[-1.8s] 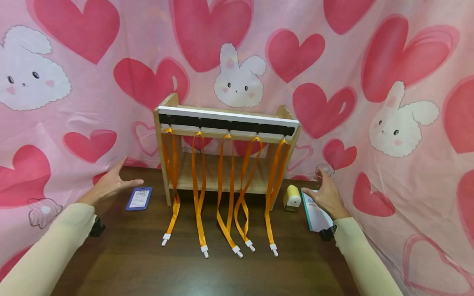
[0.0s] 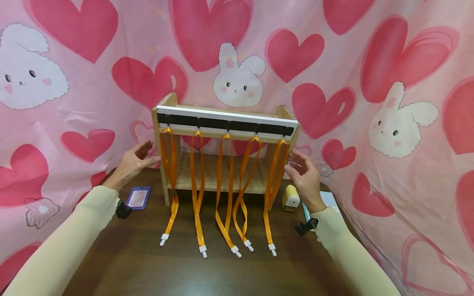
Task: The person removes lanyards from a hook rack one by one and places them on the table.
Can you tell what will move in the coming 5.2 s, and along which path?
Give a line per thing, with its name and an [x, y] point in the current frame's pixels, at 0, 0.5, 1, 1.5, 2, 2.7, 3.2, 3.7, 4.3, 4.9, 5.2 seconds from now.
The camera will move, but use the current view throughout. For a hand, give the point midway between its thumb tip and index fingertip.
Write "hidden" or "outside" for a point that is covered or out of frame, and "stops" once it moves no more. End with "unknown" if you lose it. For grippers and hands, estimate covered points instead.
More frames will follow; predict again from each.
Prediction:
orange lanyard with white clip: [271, 193] [271, 193] [271, 193] [271, 193] [271, 193] [272, 193] [273, 194] [274, 194] [275, 195] [278, 197] [282, 201]
left hand: [152, 149] [156, 146] [160, 145] [161, 148] stops
right hand: [290, 159] [284, 153] [282, 148] [281, 145] [282, 142] [283, 143] [285, 144] [284, 145] [285, 146] [289, 153] [295, 158]

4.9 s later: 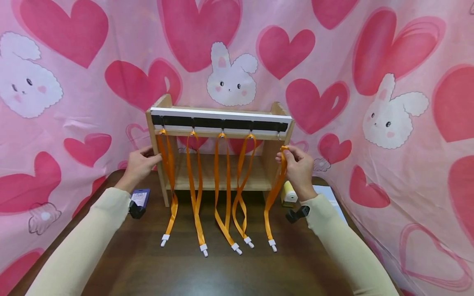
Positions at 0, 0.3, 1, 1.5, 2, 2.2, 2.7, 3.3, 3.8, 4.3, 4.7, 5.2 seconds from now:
orange lanyard with white clip: [274, 192] [279, 196] [284, 206] [284, 212] [279, 220] [276, 221] [274, 220] [275, 221] [275, 221] [275, 222] [274, 226] [274, 226]
right hand: [283, 149] [290, 153] [301, 170] [296, 188] [277, 203] [273, 203] [275, 201] [279, 204] [278, 207] [280, 207] stops

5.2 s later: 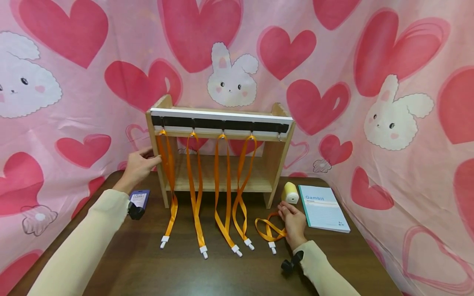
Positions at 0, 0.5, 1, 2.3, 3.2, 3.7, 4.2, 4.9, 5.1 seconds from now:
right hand: [283, 206] [285, 200] [295, 186] [291, 143] [254, 139] [249, 140] [244, 137] [249, 140] [250, 140]

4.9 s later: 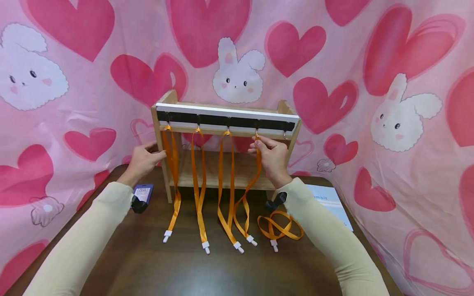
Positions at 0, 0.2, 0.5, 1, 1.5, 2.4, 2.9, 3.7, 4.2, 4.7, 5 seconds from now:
orange lanyard with white clip: [247, 191] [247, 190] [247, 190] [247, 192] [252, 200] [250, 214] [245, 224] stops
right hand: [254, 138] [254, 138] [255, 139] [258, 147] [266, 159] [252, 196] [243, 211] [246, 208] [249, 206] [249, 203] [252, 195]

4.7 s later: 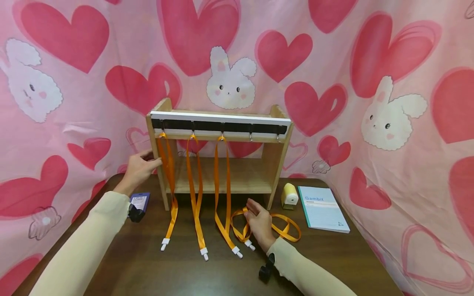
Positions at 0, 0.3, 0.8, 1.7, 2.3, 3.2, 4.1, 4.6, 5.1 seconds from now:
right hand: [246, 207] [249, 198] [257, 180] [260, 151] [246, 146] [224, 142] [211, 143] [214, 143] [219, 147]

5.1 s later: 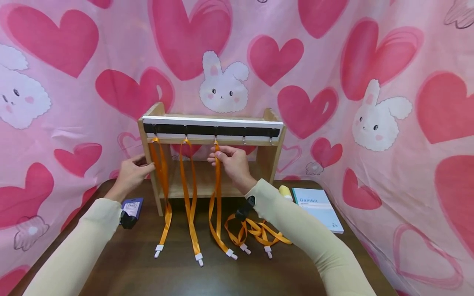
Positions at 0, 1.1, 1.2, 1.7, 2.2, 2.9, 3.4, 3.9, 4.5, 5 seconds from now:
orange lanyard with white clip: [216, 198] [216, 210] [216, 213] [217, 228] [218, 239] [216, 240] [215, 240] stops
right hand: [212, 150] [217, 175] [218, 180] [218, 207] [218, 221] [218, 221] [215, 219] stops

